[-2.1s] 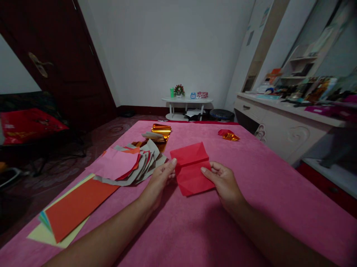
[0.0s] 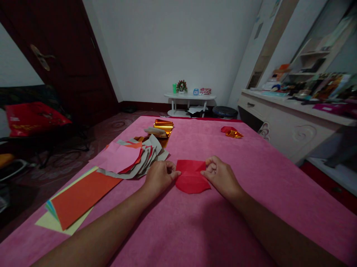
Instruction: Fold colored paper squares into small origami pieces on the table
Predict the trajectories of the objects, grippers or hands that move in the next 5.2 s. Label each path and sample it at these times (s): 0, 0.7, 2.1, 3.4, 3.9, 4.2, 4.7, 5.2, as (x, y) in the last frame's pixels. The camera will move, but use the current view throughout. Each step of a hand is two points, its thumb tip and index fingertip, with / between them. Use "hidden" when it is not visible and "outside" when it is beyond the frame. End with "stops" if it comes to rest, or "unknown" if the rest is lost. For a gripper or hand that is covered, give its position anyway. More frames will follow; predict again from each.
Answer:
red origami paper: (193, 176) (193, 178) (191, 172) (190, 172) (191, 172) (192, 173) (191, 169) (194, 171)
left hand: (180, 172)/(174, 177) (181, 170)/(181, 169) (182, 173)/(180, 173) (183, 168)/(183, 164) (187, 170)/(185, 172) (191, 175)/(189, 176) (190, 173)/(188, 163) (187, 165)/(188, 177)
right hand: (203, 171)/(206, 167) (209, 173)/(207, 170) (202, 173)/(208, 179) (210, 170)/(207, 173) (199, 172)/(202, 172) (197, 173)/(202, 175) (198, 170)/(198, 164) (204, 162)/(199, 162)

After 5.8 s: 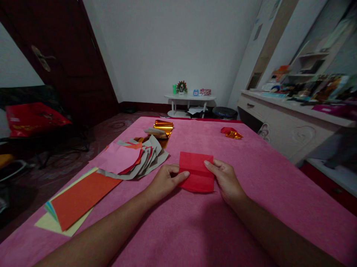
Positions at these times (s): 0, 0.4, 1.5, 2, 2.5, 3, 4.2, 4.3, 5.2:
left hand: (191, 174)/(192, 182) (192, 176)/(185, 189) (186, 175)/(190, 170) (181, 166)/(185, 165) (180, 168)/(187, 168) (190, 174)/(188, 163) (184, 177)/(184, 179) (185, 177)/(184, 179) (183, 176)/(180, 173)
right hand: (205, 162)/(201, 161) (209, 160)/(205, 160) (204, 162)/(205, 156) (199, 173)/(200, 156) (203, 169)/(204, 168) (203, 166)/(202, 162) (211, 174)/(203, 175) (214, 183)/(203, 181) (204, 173)/(206, 176)

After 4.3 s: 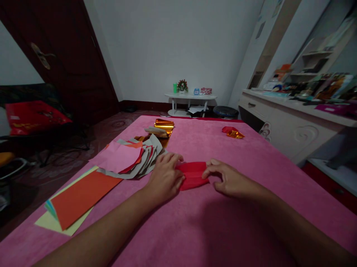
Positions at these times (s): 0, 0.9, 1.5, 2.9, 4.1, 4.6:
red origami paper: (193, 175) (193, 171) (191, 171) (190, 168) (195, 178) (192, 175)
left hand: (186, 176)/(185, 179) (184, 175)/(181, 172) (191, 178)/(182, 154) (182, 165)/(178, 172) (194, 195)/(197, 186) (192, 189)/(194, 189)
right hand: (215, 183)/(205, 181) (205, 172)/(207, 175) (198, 174)/(204, 175) (202, 168)/(207, 179) (214, 181)/(205, 173) (202, 188)/(201, 188)

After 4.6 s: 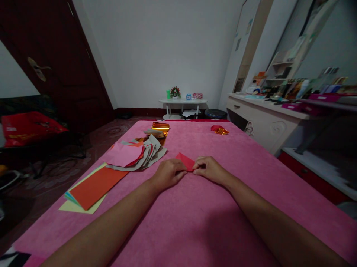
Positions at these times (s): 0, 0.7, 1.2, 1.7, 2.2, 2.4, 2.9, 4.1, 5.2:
red origami paper: (186, 163) (188, 167) (190, 167) (191, 167) (192, 168) (192, 168) (191, 167) (189, 166) (187, 165)
left hand: (186, 172)/(188, 173) (185, 180)/(188, 181) (188, 176)/(186, 180) (190, 176)/(187, 179) (189, 174)/(186, 178) (189, 174)/(186, 178) (188, 175)/(186, 178) (187, 174)/(186, 173) (183, 175)/(183, 178)
right hand: (195, 172)/(193, 172) (197, 179)/(198, 182) (198, 181)/(199, 184) (199, 180)/(201, 184) (200, 181)/(200, 184) (200, 181)/(201, 184) (199, 180)/(195, 176) (196, 180)/(196, 184) (194, 174)/(194, 178)

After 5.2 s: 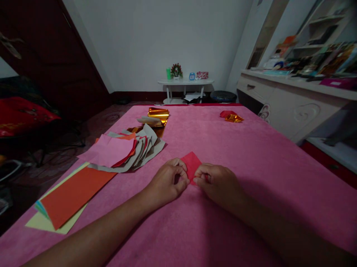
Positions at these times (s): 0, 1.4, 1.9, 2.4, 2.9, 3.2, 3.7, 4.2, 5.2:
red origami paper: (191, 166) (207, 178) (206, 174) (203, 173) (204, 172) (204, 173) (203, 171) (207, 173) (227, 197)
left hand: (186, 180)/(186, 185) (200, 195)/(203, 192) (200, 200)/(209, 193) (195, 200)/(208, 192) (197, 200)/(208, 193) (196, 200)/(209, 193) (198, 200)/(210, 193) (200, 202)/(211, 198) (207, 206)/(210, 202)
right hand: (201, 178)/(200, 184) (223, 170)/(214, 166) (213, 195)/(210, 195) (213, 184)/(214, 188) (213, 183)/(215, 189) (213, 183)/(215, 189) (212, 184)/(214, 189) (224, 180)/(225, 177) (224, 179)/(233, 182)

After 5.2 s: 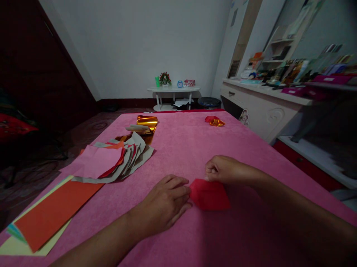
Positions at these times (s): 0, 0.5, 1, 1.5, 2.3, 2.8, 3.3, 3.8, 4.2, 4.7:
red origami paper: (209, 195) (209, 199) (207, 198) (202, 194) (180, 190) (176, 190) (179, 192) (179, 188) stops
left hand: (191, 205)/(194, 201) (192, 193)/(190, 198) (192, 187)/(189, 191) (186, 181)/(188, 190) (166, 172)/(162, 178) (169, 169)/(170, 173) (178, 173)/(180, 172) (175, 203)/(182, 197) (172, 214)/(185, 201) (175, 216)/(186, 208)
right hand: (207, 179)/(214, 181) (195, 186)/(197, 184) (194, 183)/(197, 184) (191, 179)/(191, 183) (190, 178)/(184, 176) (193, 188)/(183, 196) (192, 195)/(191, 204) (188, 189)/(187, 197) (190, 192)/(188, 192) (191, 191)/(191, 192)

